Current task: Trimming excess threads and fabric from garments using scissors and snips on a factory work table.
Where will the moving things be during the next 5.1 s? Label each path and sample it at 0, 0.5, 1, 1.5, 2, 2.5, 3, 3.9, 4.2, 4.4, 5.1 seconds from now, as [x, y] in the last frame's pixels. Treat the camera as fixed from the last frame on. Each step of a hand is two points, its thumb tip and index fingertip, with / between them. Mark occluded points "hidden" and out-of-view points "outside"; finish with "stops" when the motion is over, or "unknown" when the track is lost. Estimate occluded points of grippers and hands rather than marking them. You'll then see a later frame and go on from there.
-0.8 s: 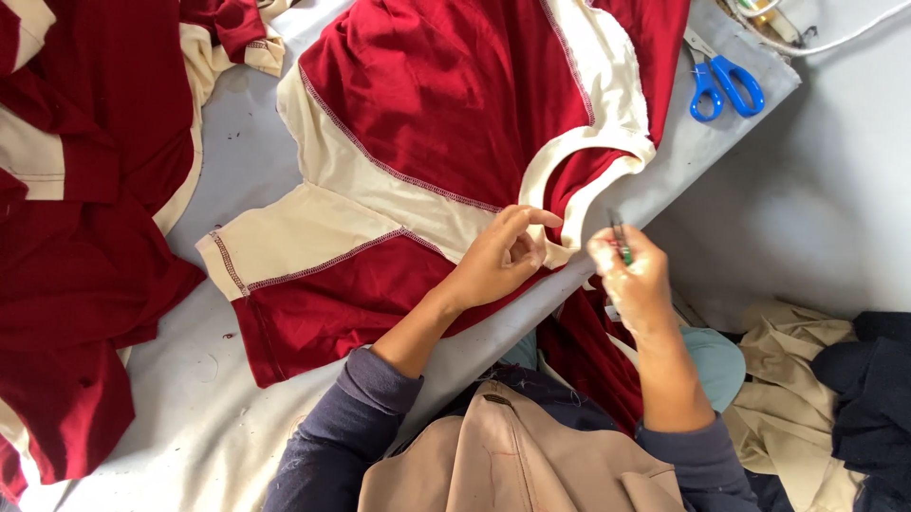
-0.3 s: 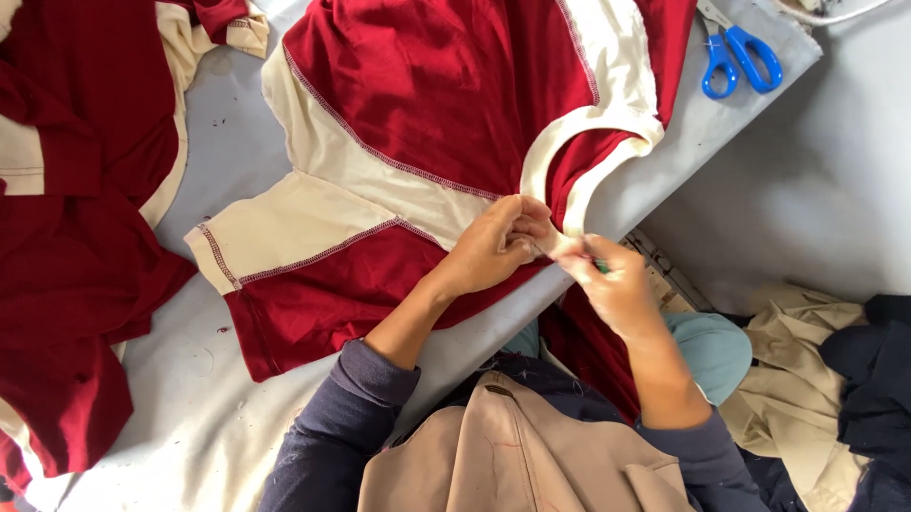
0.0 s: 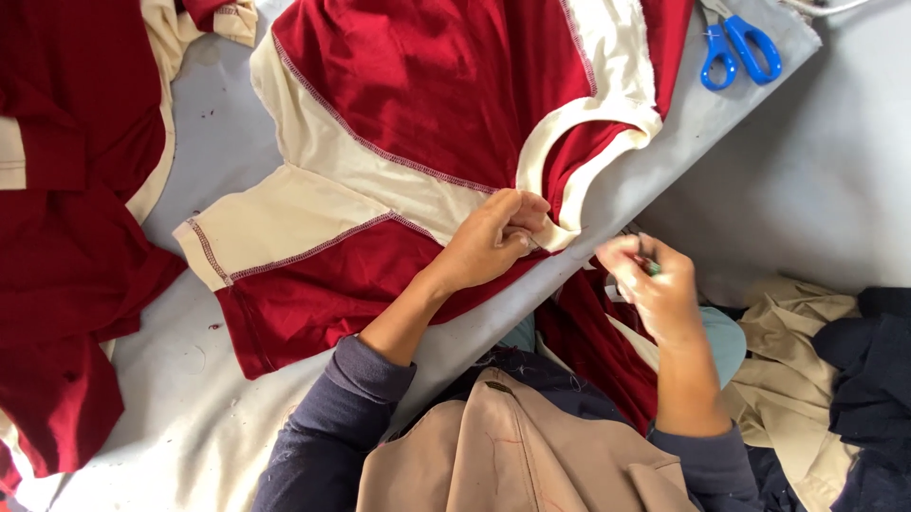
red and cream T-shirt: [453, 125] [462, 122] [457, 126] [448, 110] [442, 105] [446, 106] [441, 106] [435, 105] stops
black and green thread snips: [648, 262] [620, 186] [576, 177] [624, 180] [623, 209] [640, 207] [608, 232] [564, 216] [562, 215] [563, 214] [581, 228]
left hand: [521, 237]/[545, 203] [525, 245]/[539, 233] [533, 234]/[511, 236] [493, 177]/[508, 184] [450, 163]/[475, 151] [528, 202]/[531, 213] [489, 177]/[522, 179] [494, 179]/[509, 173] [498, 180]/[514, 170] [496, 179]/[513, 168] [466, 166]/[491, 154]
right hand: [614, 255]/[617, 253] [596, 187]/[586, 178] [540, 190]/[539, 167] [587, 176]/[581, 157] [582, 206]/[576, 181] [598, 201]/[591, 179] [566, 211]/[570, 194] [540, 215]/[561, 205] [537, 215]/[559, 206] [539, 210]/[559, 206] [556, 227]/[555, 219]

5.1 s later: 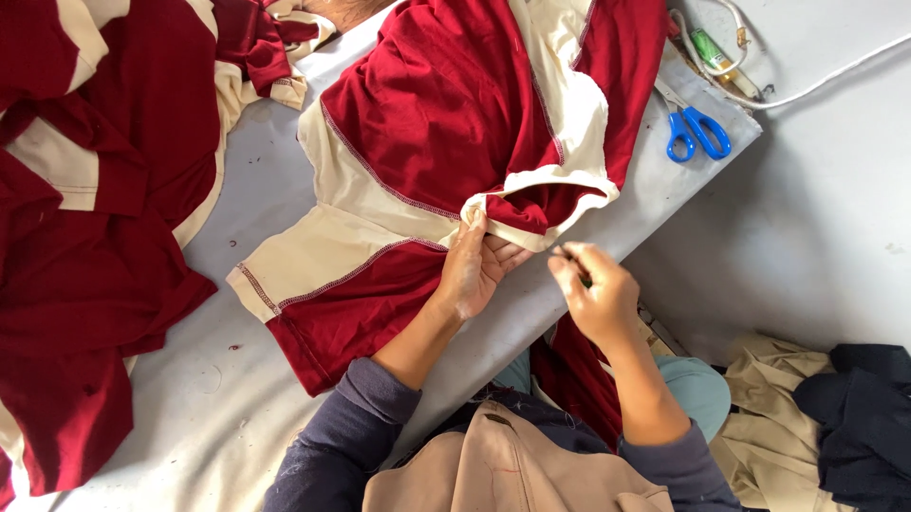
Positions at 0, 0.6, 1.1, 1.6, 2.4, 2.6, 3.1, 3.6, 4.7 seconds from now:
black and green thread snips: [575, 265] [560, 249] [545, 279] [517, 291] [620, 205] [619, 179] [657, 226] [622, 245] [604, 276]
left hand: [477, 211]/[498, 203] [480, 211]/[505, 207] [476, 204]/[524, 212] [489, 220]/[510, 208] [506, 230]/[516, 233] [500, 234]/[492, 217] [443, 209]/[459, 177] [409, 178]/[414, 186] [519, 233]/[551, 250]
right hand: [554, 263]/[552, 257] [541, 248]/[559, 240] [513, 268]/[521, 280] [505, 285]/[501, 275] [600, 203]/[613, 188] [611, 187]/[613, 183] [629, 223]/[634, 225] [608, 244]/[599, 248] [577, 258]/[581, 258]

